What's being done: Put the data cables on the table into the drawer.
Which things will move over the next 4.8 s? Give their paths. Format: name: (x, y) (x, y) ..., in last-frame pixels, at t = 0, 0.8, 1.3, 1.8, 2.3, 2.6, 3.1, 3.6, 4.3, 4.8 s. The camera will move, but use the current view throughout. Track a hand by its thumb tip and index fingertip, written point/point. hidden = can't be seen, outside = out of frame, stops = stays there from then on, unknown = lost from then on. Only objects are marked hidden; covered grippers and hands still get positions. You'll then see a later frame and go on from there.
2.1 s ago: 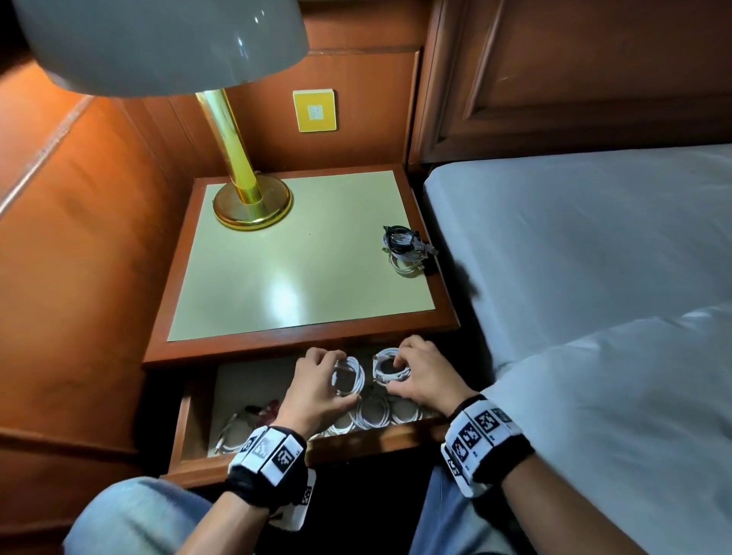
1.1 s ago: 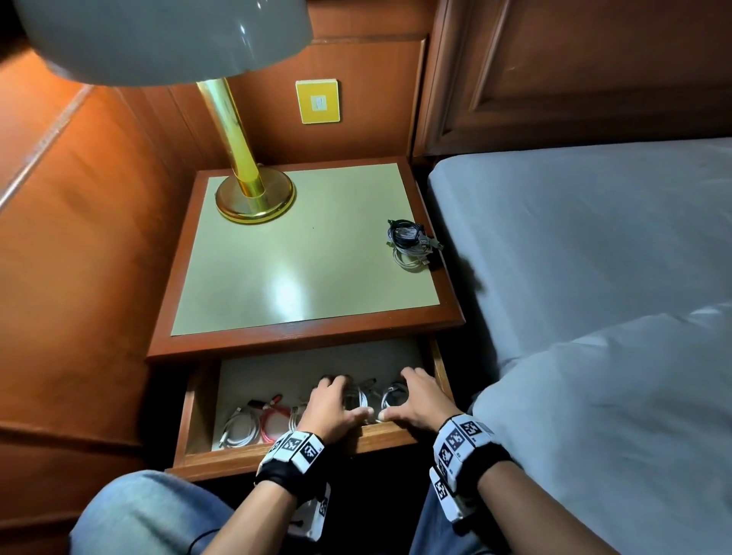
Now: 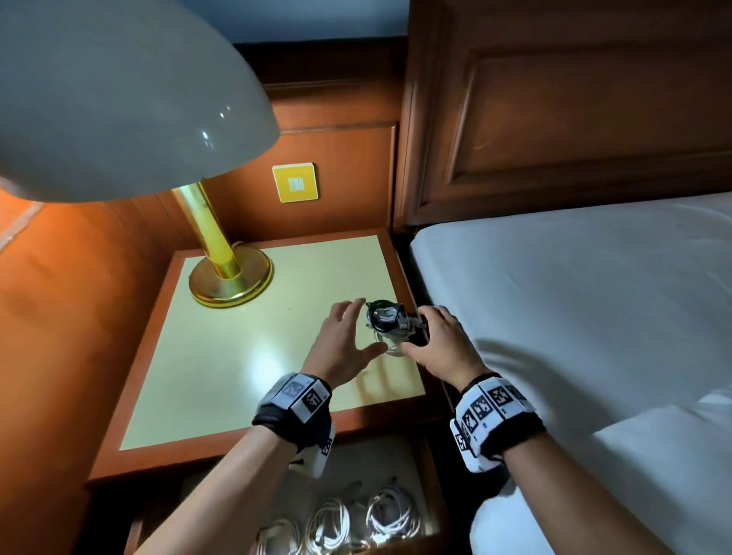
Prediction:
black coiled cable: (384, 314) (382, 312) (349, 321) (342, 325) (314, 360) (280, 423) (261, 521) (265, 535) hidden hidden
thick white coiled cable: (395, 326) (403, 318) (387, 314) (384, 310) (375, 335) (357, 387) (331, 479) (323, 510) (328, 515) (328, 515)
left hand: (385, 344)/(362, 297) (393, 324)/(375, 293) (358, 334)/(340, 304) (351, 337)/(334, 309) (325, 376)/(305, 343) (299, 442)/(274, 402) (276, 543)/(252, 495) (263, 540)/(257, 515) (280, 521)/(266, 475) (333, 414)/(319, 375)
right hand: (397, 344)/(418, 312) (401, 332)/(411, 293) (375, 320)/(395, 309) (372, 317)/(393, 298) (358, 349)/(380, 321) (338, 411)/(364, 370) (306, 520)/(327, 467) (306, 538)/(318, 492) (303, 517)/(320, 450) (362, 396)/(380, 352)

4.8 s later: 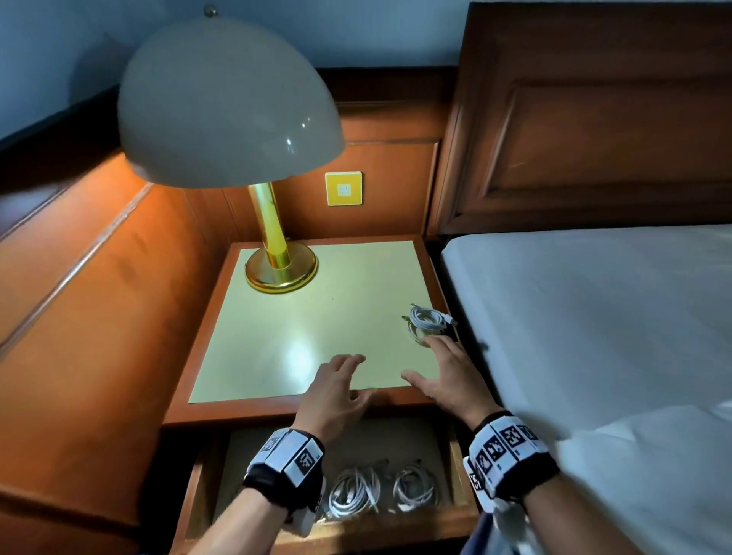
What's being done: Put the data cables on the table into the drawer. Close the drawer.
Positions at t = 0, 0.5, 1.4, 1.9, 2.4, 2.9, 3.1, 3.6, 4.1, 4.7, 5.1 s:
bluish-white coiled cable: (429, 318) (432, 312) (396, 305) (359, 327) (270, 457) (239, 512) (239, 510) (240, 535) stops
cream coiled cable: (423, 332) (423, 332) (430, 323) (413, 339) (349, 451) (306, 499) (306, 498) (303, 516) stops
wooden nightstand drawer: (334, 486) (334, 486) (334, 486) (334, 486) (334, 486) (334, 486) (334, 486) (334, 486) (334, 486) (334, 486) (334, 451)
left hand: (377, 384)/(365, 351) (433, 328)/(411, 296) (396, 327)/(377, 306) (362, 352)/(342, 332) (291, 463)/(269, 433) (273, 501)/(254, 479) (274, 505)/(250, 485) (302, 501)/(281, 470) (353, 542)/(343, 492) (351, 546)/(346, 510) (350, 512)/(345, 488)
right hand: (404, 371)/(420, 337) (438, 330)/(452, 305) (415, 340)/(433, 315) (407, 356)/(418, 333) (350, 462)/(358, 421) (320, 499)/(328, 459) (322, 500)/(332, 460) (340, 472)/(350, 434) (358, 416)/(376, 372) (355, 422)/(374, 369) (353, 423)/(373, 368)

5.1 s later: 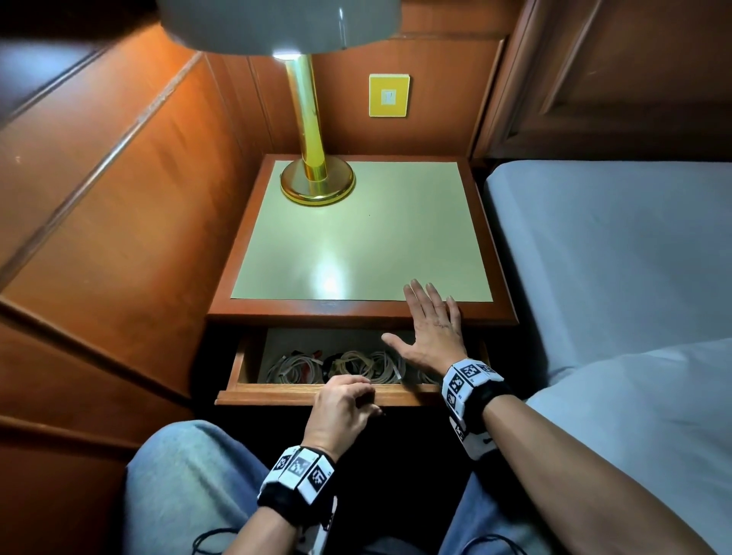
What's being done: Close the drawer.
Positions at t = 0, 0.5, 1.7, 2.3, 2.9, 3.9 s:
wooden nightstand drawer: (359, 364) (360, 348) (360, 351) (359, 350) (357, 347) hidden
left hand: (378, 409)/(374, 389) (377, 377)/(369, 361) (374, 393)/(374, 383) (374, 391)/(373, 382) (375, 370)/(375, 361) (370, 354)/(372, 345)
right hand: (385, 333)/(408, 285) (385, 331)/(408, 284) (384, 334)/(407, 284) (392, 379)/(403, 294) (385, 354)/(411, 291) (398, 348)/(414, 288)

